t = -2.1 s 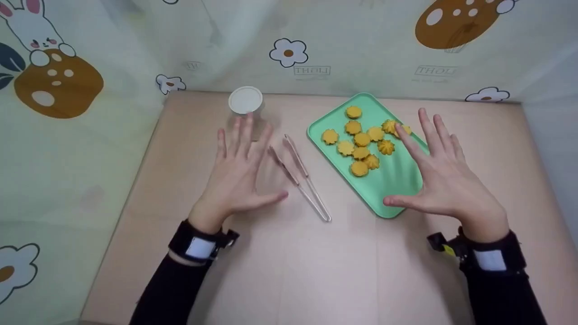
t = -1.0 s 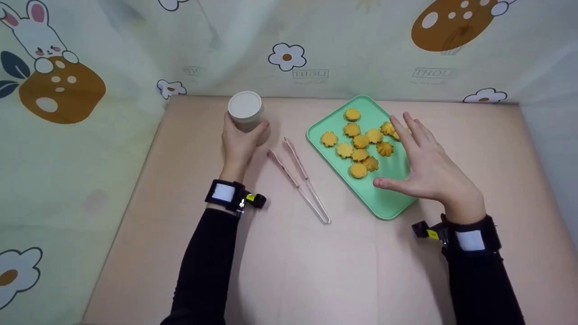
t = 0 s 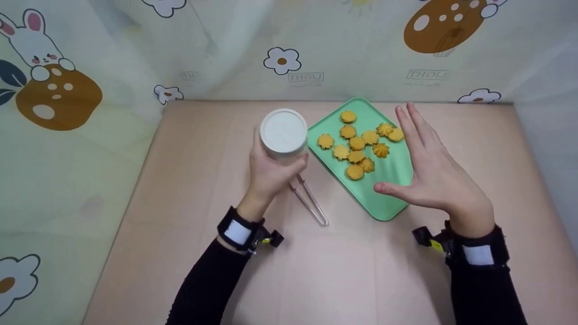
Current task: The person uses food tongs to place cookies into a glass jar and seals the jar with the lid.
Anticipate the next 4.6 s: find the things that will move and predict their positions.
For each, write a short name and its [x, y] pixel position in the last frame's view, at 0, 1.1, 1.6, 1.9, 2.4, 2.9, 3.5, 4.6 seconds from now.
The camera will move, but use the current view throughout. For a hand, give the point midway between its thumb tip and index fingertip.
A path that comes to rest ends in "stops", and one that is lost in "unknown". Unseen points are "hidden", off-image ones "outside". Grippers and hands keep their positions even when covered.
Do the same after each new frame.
clear glass jar: [284, 148] [335, 182] [336, 184] [336, 184] [338, 186] [343, 195] [347, 204] [341, 189]
white round jar lid: [284, 131] [354, 177] [355, 180] [360, 180] [360, 183] [364, 194] [370, 202] [364, 188]
left hand: [288, 138] [348, 183] [348, 184] [349, 185] [350, 188] [354, 197] [364, 207] [349, 188]
right hand: [382, 152] [342, 174] [339, 174] [342, 175] [342, 181] [339, 195] [345, 215] [349, 192]

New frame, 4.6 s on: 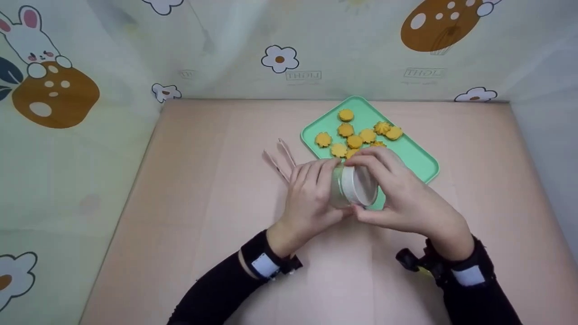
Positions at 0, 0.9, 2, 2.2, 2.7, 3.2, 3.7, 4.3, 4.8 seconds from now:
clear glass jar: [338, 186] [339, 183] [340, 187] [342, 187] [345, 186] [347, 187] [346, 184] [269, 160] [247, 155]
white round jar lid: [360, 184] [361, 181] [364, 185] [375, 179] [450, 139] [456, 147] [456, 146] [460, 149] [460, 149]
left hand: [346, 185] [345, 183] [346, 188] [345, 190] [342, 188] [347, 191] [343, 186] [276, 159] [254, 154]
right hand: [346, 189] [350, 171] [352, 192] [365, 183] [442, 135] [448, 144] [442, 138] [327, 174] [301, 184]

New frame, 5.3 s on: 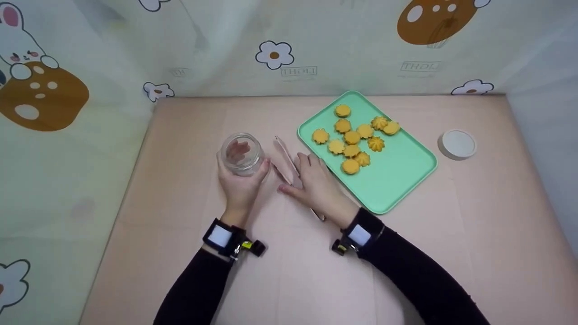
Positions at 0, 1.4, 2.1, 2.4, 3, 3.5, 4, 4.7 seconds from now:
clear glass jar: [242, 154] [331, 186] [331, 192] stops
pink food tongs: [294, 177] [388, 146] [394, 147] [394, 146] [397, 137] [381, 145] [378, 145] [390, 142]
left hand: [250, 153] [337, 193] [338, 199] stops
right hand: [286, 178] [393, 154] [385, 155] [384, 154] [388, 145] [377, 148] [373, 149] [382, 146]

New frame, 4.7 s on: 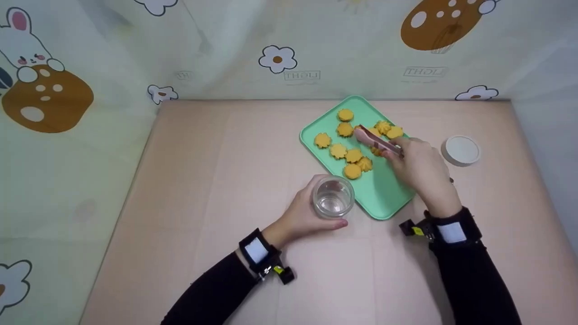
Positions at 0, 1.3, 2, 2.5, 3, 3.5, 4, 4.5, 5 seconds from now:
pink food tongs: [392, 149] [377, 194] [375, 196] [378, 191] [399, 162] [407, 141] [403, 144] stops
yellow flower-shaped cookie: [360, 134] [328, 191] [327, 195] [333, 209] stops
right hand: [385, 151] [370, 203] [367, 204] [370, 199] [392, 168] [402, 143] [397, 146] stops

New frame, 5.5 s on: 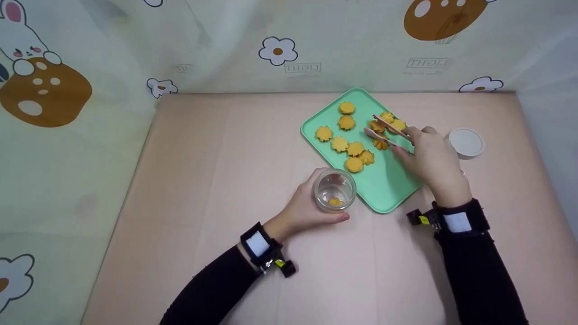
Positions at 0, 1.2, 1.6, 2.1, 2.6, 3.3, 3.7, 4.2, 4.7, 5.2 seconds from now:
pink food tongs: [401, 139] [396, 154] [387, 189] [375, 194] [376, 194] [379, 195] [384, 188] [418, 141] [430, 136] [428, 143]
yellow flower-shaped cookie: [377, 126] hidden [343, 184] [334, 192] [336, 192] [337, 202] stops
right hand: [395, 143] [390, 161] [381, 197] [370, 202] [370, 201] [370, 202] [375, 194] [411, 146] [427, 141] [425, 147]

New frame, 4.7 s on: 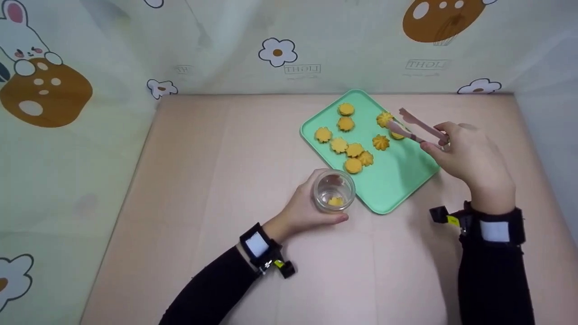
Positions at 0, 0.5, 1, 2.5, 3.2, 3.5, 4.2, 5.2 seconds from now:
pink food tongs: [429, 137] [427, 144] [426, 144] [413, 137] [396, 169] [389, 181] [376, 191] [378, 189]
yellow flower-shaped cookie: [397, 133] [397, 133] [400, 131] [376, 118] [340, 164] [333, 177] [327, 189] [334, 200]
right hand: [426, 141] [424, 148] [422, 151] [410, 142] [393, 176] [388, 188] [376, 201] [376, 196]

